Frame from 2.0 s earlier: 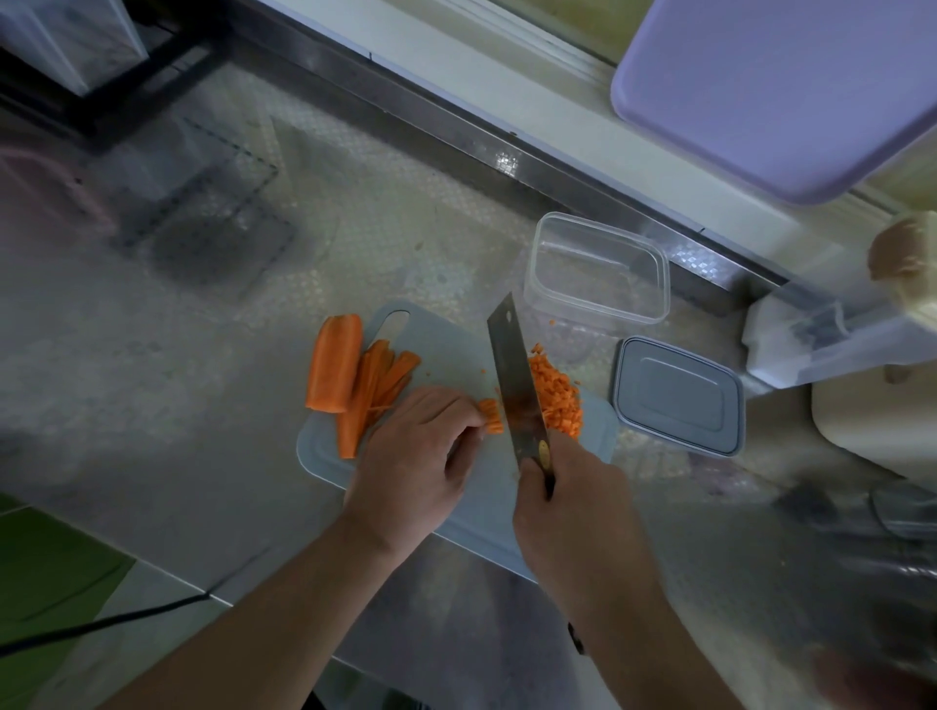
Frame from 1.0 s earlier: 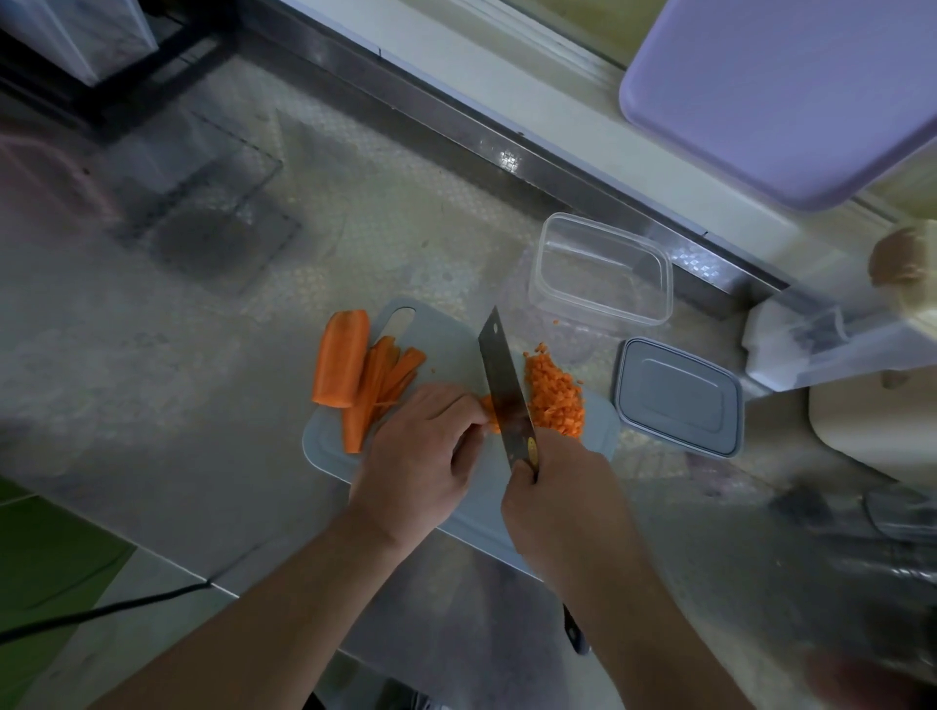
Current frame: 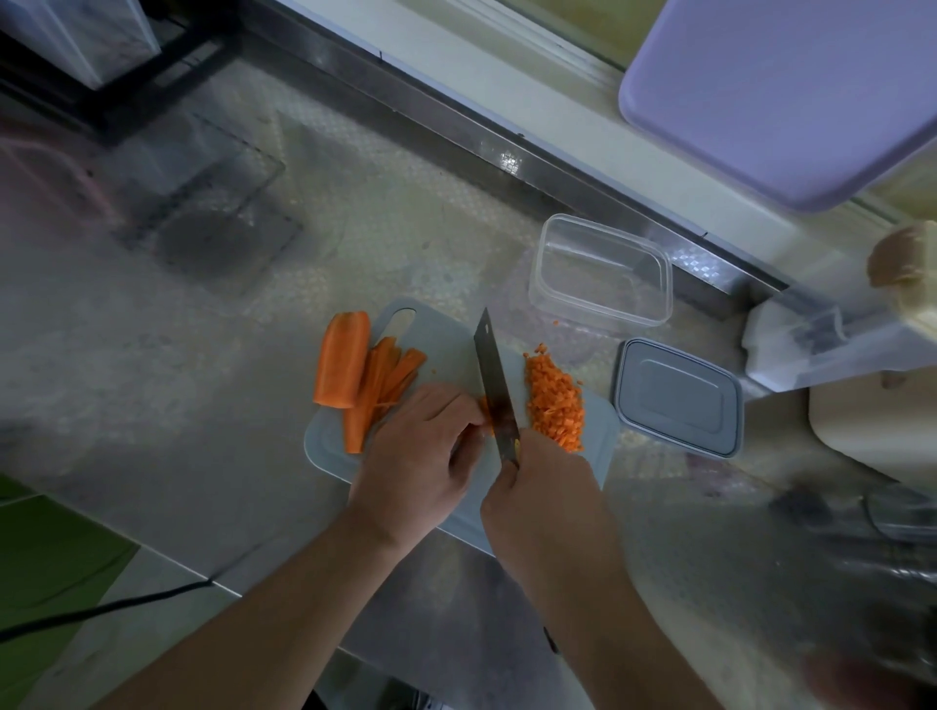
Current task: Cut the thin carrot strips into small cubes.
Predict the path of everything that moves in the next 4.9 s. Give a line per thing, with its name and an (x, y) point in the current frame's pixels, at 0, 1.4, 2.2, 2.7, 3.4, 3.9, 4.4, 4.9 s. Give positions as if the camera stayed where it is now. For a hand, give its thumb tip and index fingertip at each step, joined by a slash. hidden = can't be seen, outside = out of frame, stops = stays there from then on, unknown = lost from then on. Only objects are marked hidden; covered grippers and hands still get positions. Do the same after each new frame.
bunch of thin carrot strips: (485, 413) (482, 409) (482, 414) (473, 417) (461, 422) (470, 420) stops
left hand: (474, 426)/(477, 427) (473, 421)/(480, 420) (463, 421)/(470, 430) (465, 424)/(470, 435) (470, 419)/(474, 408) (465, 411)/(462, 417) stops
right hand: (519, 464)/(513, 477) (515, 458)/(513, 481) (519, 462)/(525, 493) (507, 461)/(496, 469) (510, 457)/(505, 481) (509, 453)/(509, 482) (511, 461)/(506, 489) (507, 457)/(502, 478)

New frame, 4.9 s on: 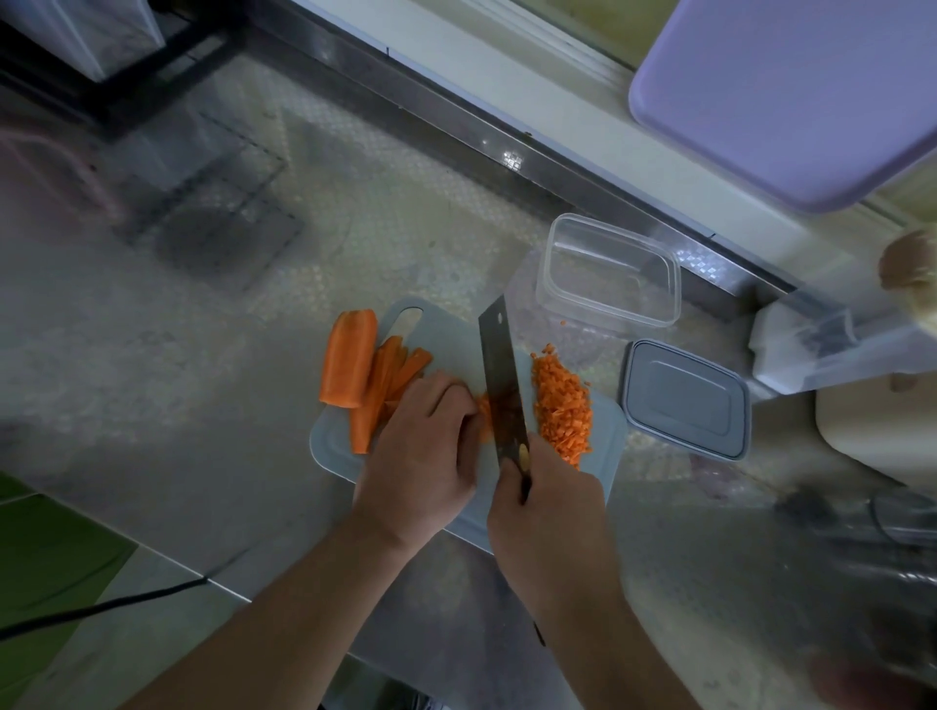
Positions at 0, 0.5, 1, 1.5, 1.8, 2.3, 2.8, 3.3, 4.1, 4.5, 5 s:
cleaver knife with black handle: (505, 397) (500, 408) (504, 402) (495, 409) (487, 404) (492, 403) (492, 405) (499, 408) (485, 409) (482, 414) (487, 404)
bunch of thin carrot strips: (485, 416) (479, 422) (480, 421) (477, 430) (470, 429) (458, 427) (458, 433) (469, 423) stops
left hand: (469, 411)/(467, 424) (463, 413)/(464, 427) (465, 419)/(465, 430) (462, 417)/(467, 430) (469, 423)/(468, 431) (469, 418)/(472, 420) (458, 434)/(467, 415) (455, 441)/(455, 441) stops
right hand: (517, 459)/(512, 479) (515, 469)/(518, 500) (513, 466)/(506, 490) (509, 469)/(509, 501) (500, 475)/(486, 481) (507, 474)/(501, 486) (507, 470)/(500, 488) (514, 471)/(508, 498) (493, 475)/(494, 499) (497, 479)/(492, 503) (494, 465)/(491, 490)

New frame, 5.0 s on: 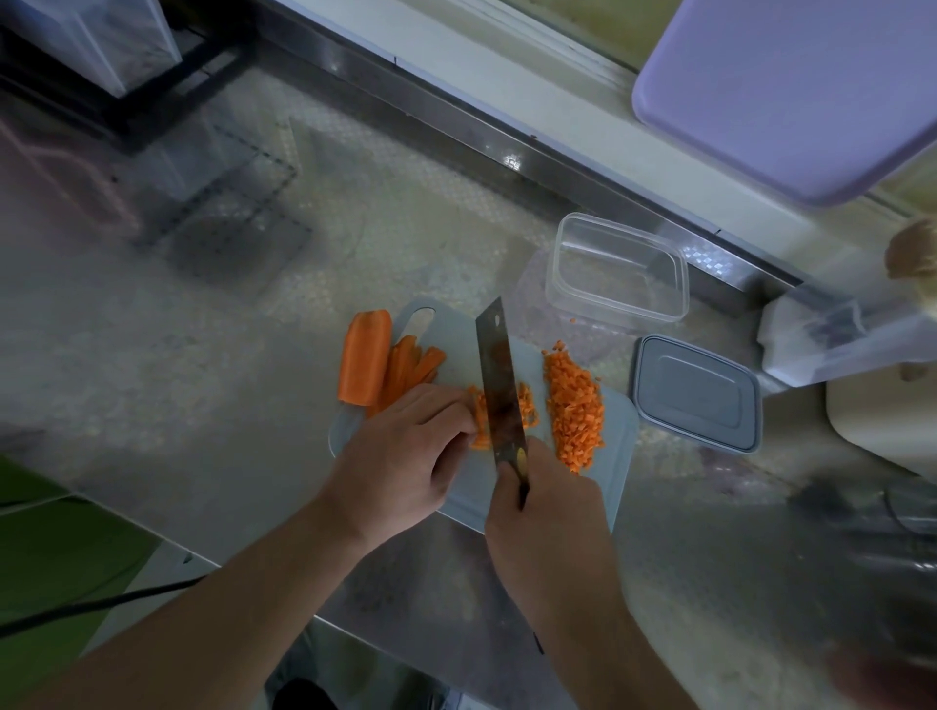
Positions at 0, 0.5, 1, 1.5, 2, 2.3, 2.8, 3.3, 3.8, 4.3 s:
cleaver knife with black handle: (502, 398) (493, 403) (488, 402) (492, 404) (492, 403) (492, 403) (501, 407) (486, 418) (492, 406) (473, 408)
bunch of thin carrot strips: (479, 419) (476, 425) (478, 434) (470, 433) (468, 429) (466, 430) (474, 421) (469, 431) (469, 429) (461, 432)
left hand: (468, 432)/(469, 436) (469, 431)/(467, 436) (468, 433)/(470, 433) (467, 428)/(469, 418) (456, 429)/(454, 404) (465, 444)/(466, 422) (461, 434)/(463, 432) (457, 431)/(453, 439) (457, 429)/(454, 438) (450, 431)/(449, 441)
right hand: (510, 459)/(508, 482) (512, 465)/(508, 491) (502, 465)/(494, 481) (503, 462)/(498, 482) (504, 465)/(499, 487) (502, 462)/(498, 485) (512, 465)/(510, 494) (495, 486)/(490, 502) (501, 469)/(498, 499) (480, 475)/(478, 491)

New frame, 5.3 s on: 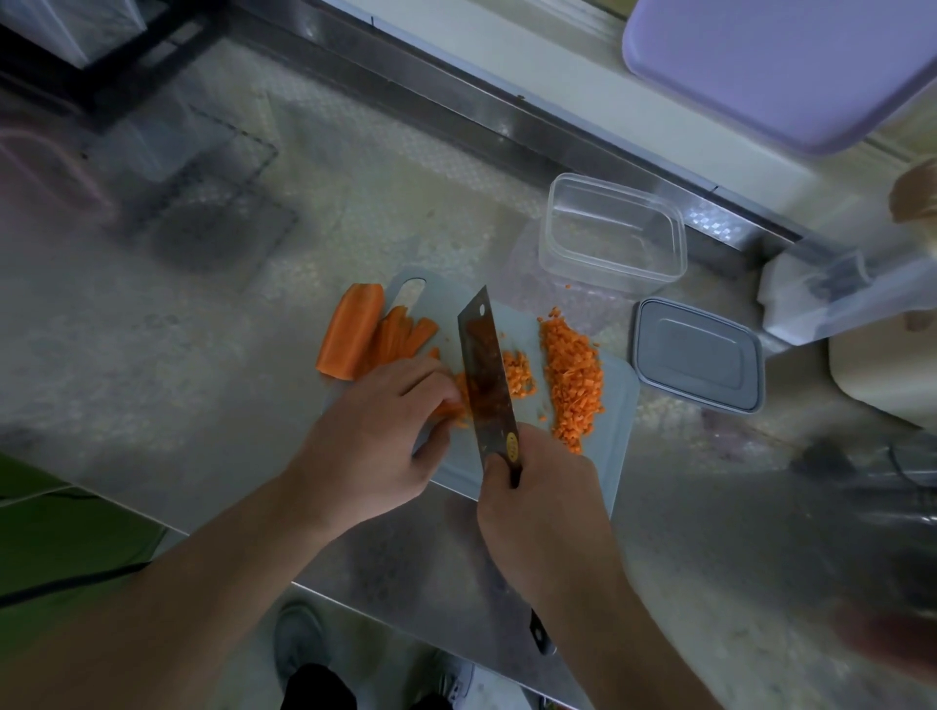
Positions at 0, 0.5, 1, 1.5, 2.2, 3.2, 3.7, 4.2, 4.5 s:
cleaver knife with black handle: (490, 385) (493, 388) (513, 378) (488, 385) (484, 366) (478, 367) (465, 372) (469, 373) (476, 372)
left hand: (447, 424)/(452, 411) (449, 419)/(454, 409) (452, 410)/(460, 402) (451, 406)/(454, 405) (448, 402)/(449, 407) (442, 405)/(445, 401) (440, 404)/(444, 407) (446, 427)/(457, 409) (455, 404)/(462, 402)
right hand: (500, 446)/(503, 477) (502, 449)/(504, 478) (530, 440)/(539, 474) (505, 452)/(513, 481) (498, 429)/(498, 458) (485, 430)/(483, 459) (467, 445)/(462, 454) (468, 439)/(459, 446) (486, 439)/(489, 464)

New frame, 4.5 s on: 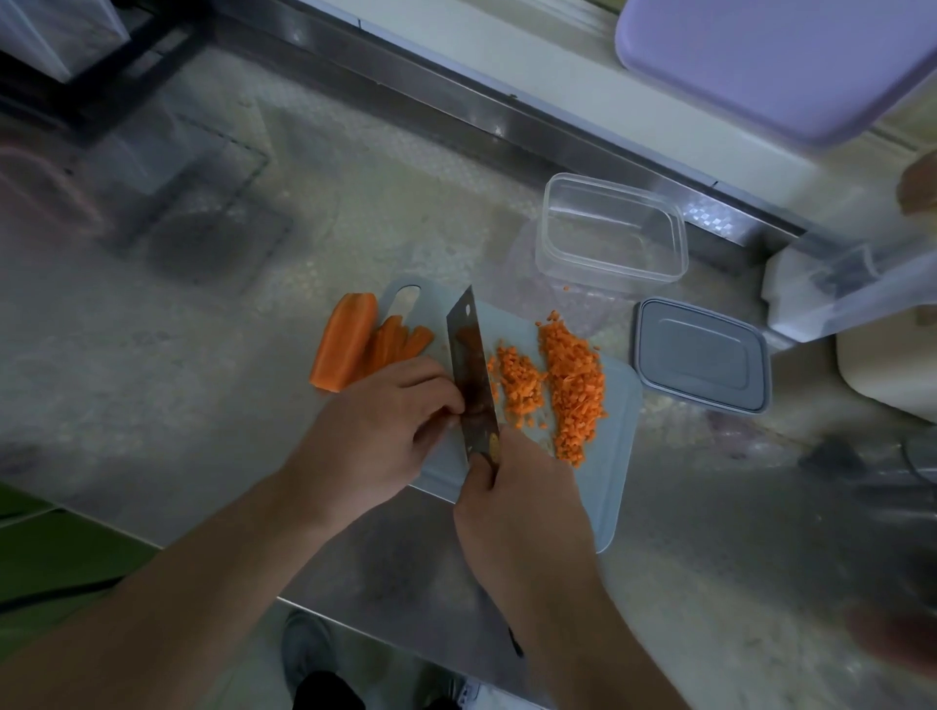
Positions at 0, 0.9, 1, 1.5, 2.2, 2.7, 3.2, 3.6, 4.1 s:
cleaver knife with black handle: (473, 382) (491, 378) (487, 382) (476, 372) (480, 381) (472, 380) (485, 377) (481, 373) (472, 386)
left hand: (453, 415)/(460, 412) (458, 409)/(460, 406) (456, 408)/(456, 407) (452, 408)/(458, 406) (452, 407)/(448, 407) (446, 409)/(452, 408) (453, 408)/(453, 405) (445, 399)/(447, 393) (445, 407)/(443, 409)
right hand: (485, 451)/(489, 477) (506, 445)/(516, 477) (500, 446)/(512, 477) (486, 443)/(483, 456) (493, 443)/(492, 468) (484, 450)/(484, 462) (490, 441)/(490, 466) (487, 435)/(487, 459) (484, 453)/(480, 478)

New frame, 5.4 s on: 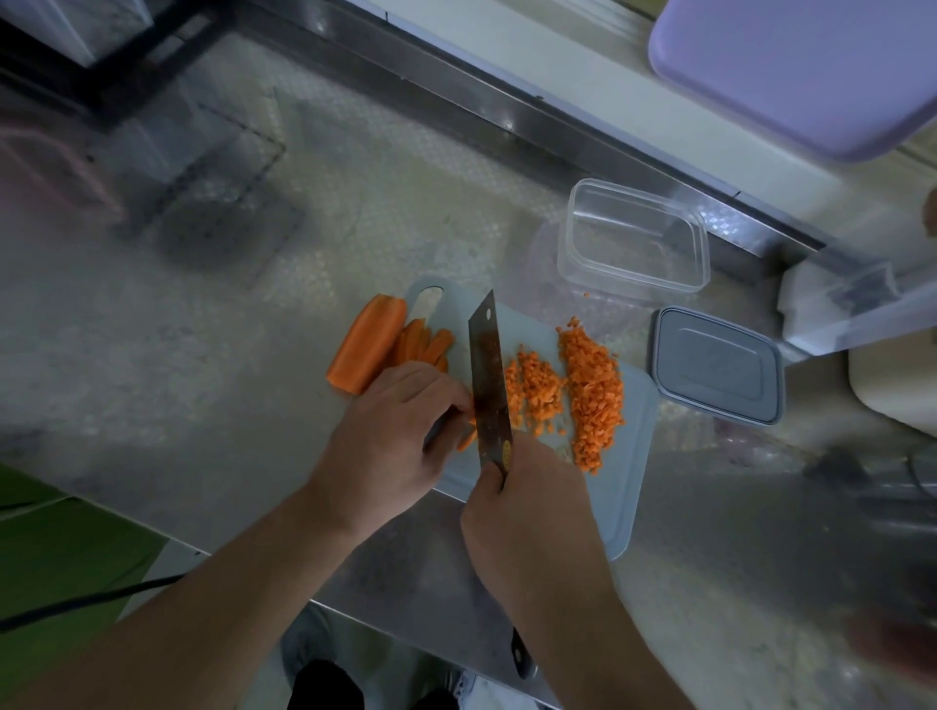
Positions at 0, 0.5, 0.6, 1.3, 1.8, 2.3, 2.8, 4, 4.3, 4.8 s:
cleaver knife with black handle: (490, 391) (497, 380) (499, 379) (487, 395) (489, 382) (484, 388) (473, 391) (488, 396) (483, 411) (485, 408)
bunch of thin carrot strips: (468, 429) (468, 420) (471, 419) (461, 411) (465, 412) (460, 414) (453, 406) (462, 410) (459, 411) hidden
right hand: (497, 458)/(491, 472) (497, 441)/(492, 465) (500, 441)/(495, 466) (493, 462)/(490, 488) (492, 446)/(487, 468) (492, 451)/(490, 485) (469, 470)/(458, 472) (492, 458)/(493, 489) (489, 475)/(484, 501) (482, 473)/(478, 493)

